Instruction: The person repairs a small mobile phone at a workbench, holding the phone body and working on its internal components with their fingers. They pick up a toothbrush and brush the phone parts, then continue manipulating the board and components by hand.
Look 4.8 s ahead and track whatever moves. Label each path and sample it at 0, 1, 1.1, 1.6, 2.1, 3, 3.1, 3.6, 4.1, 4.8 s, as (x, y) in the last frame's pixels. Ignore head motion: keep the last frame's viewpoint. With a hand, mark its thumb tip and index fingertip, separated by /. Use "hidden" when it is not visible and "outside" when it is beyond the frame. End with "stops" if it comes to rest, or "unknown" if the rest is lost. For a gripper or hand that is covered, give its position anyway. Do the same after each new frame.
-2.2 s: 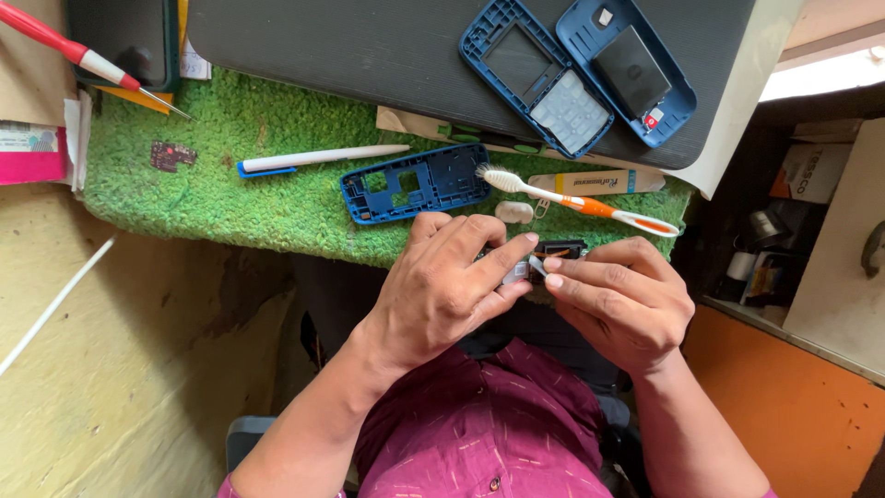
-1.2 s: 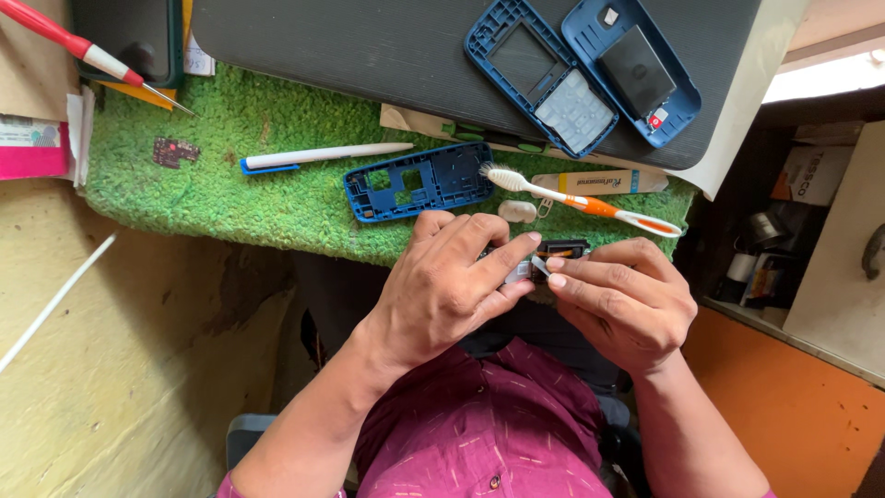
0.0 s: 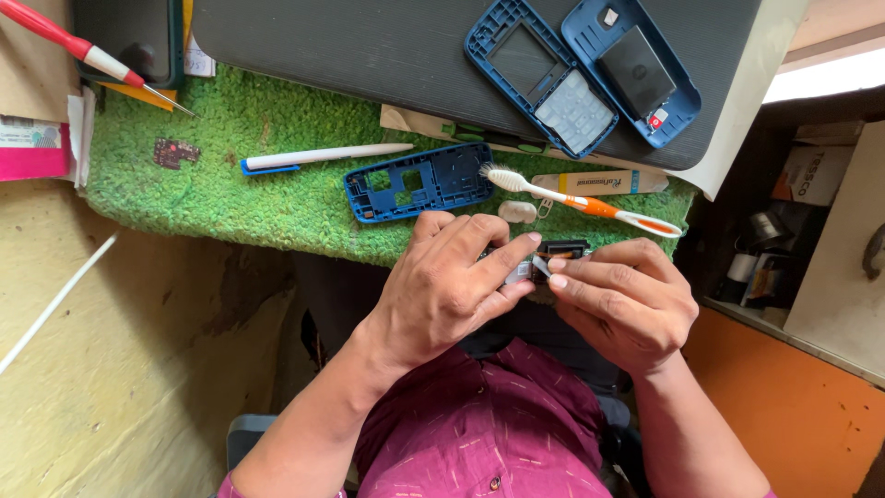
orange and white toothbrush: (581, 203) (581, 203) (581, 203) (581, 203) (581, 203) (581, 203) (581, 203) (578, 209) (583, 211) (641, 269)
small metal blade: (542, 267) (541, 281) (541, 279) (540, 272) (541, 268) (542, 266) (542, 267) (579, 229) stops
right hand: (551, 279)/(556, 271) (552, 287)/(552, 283) (553, 288)/(552, 281) (550, 286)/(551, 278) (549, 288)/(555, 276) (553, 284)/(556, 273) (555, 283)/(558, 274) (584, 234)/(600, 214) (600, 232)/(617, 219) (655, 267)/(655, 242)

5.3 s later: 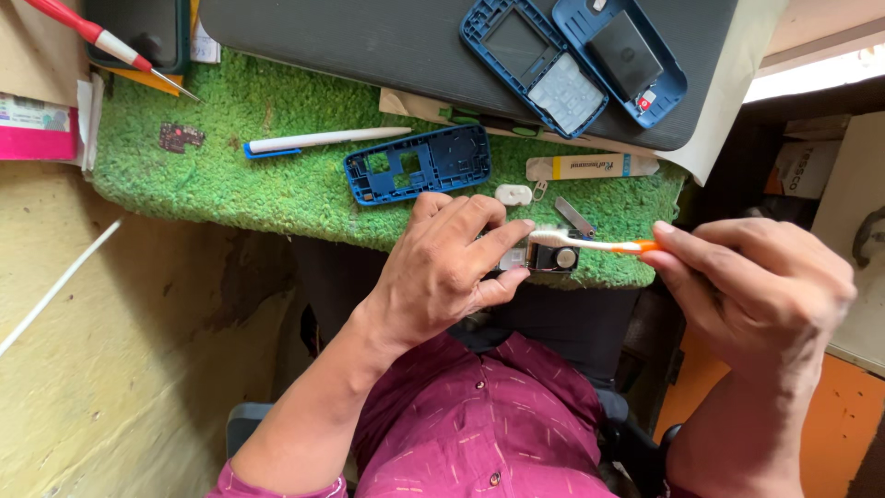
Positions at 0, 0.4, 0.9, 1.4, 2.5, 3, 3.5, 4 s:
orange and white toothbrush: (640, 248) (643, 251) (627, 272) (652, 257) (623, 206) (582, 170) stops
small metal blade: (574, 217) (574, 217) (574, 217) (574, 217) (574, 217) (568, 213) (584, 241) (549, 244)
left hand: (518, 279)/(526, 228) (518, 278)/(526, 228) (517, 282)/(527, 225) (518, 279)/(527, 224) (523, 277)/(514, 229) (523, 283)/(515, 241) (523, 283)/(516, 244) (523, 284)/(515, 248)
right hand: (647, 249)/(664, 224) (653, 257)/(670, 232) (643, 268)/(664, 247) (657, 261)/(676, 236) (656, 210)/(664, 195) (575, 231)/(585, 210) (583, 230)/(601, 225) (564, 259)/(560, 250)

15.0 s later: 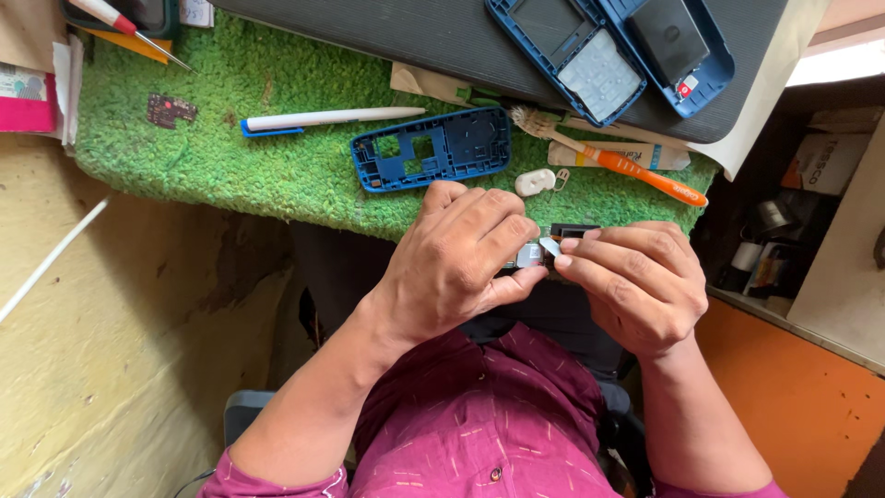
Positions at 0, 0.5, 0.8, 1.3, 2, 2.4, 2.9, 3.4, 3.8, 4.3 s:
small metal blade: (550, 248) (549, 250) (552, 245) (556, 242) (559, 240) (615, 222) (585, 184) (592, 190) stops
small white oval piece: (535, 183) (535, 183) (535, 183) (535, 183) (535, 183) (535, 183) (534, 174) (573, 223) (577, 215) (565, 224)
left hand: (536, 272)/(530, 234) (535, 273)/(531, 234) (536, 273)/(532, 234) (535, 274)/(531, 234) (536, 272)/(530, 234) (538, 265)/(535, 223) (521, 203)/(519, 161) (544, 233)/(552, 207) (550, 249)/(549, 197) (525, 263)/(533, 225)
right hand: (569, 252)/(564, 253) (566, 253)/(563, 253) (567, 252)/(563, 252) (577, 245)/(570, 248) (581, 245)/(571, 248) (619, 219)/(633, 223) (599, 195)/(611, 191) (576, 236)/(607, 199) (577, 221)/(589, 198) (568, 225)/(573, 213)

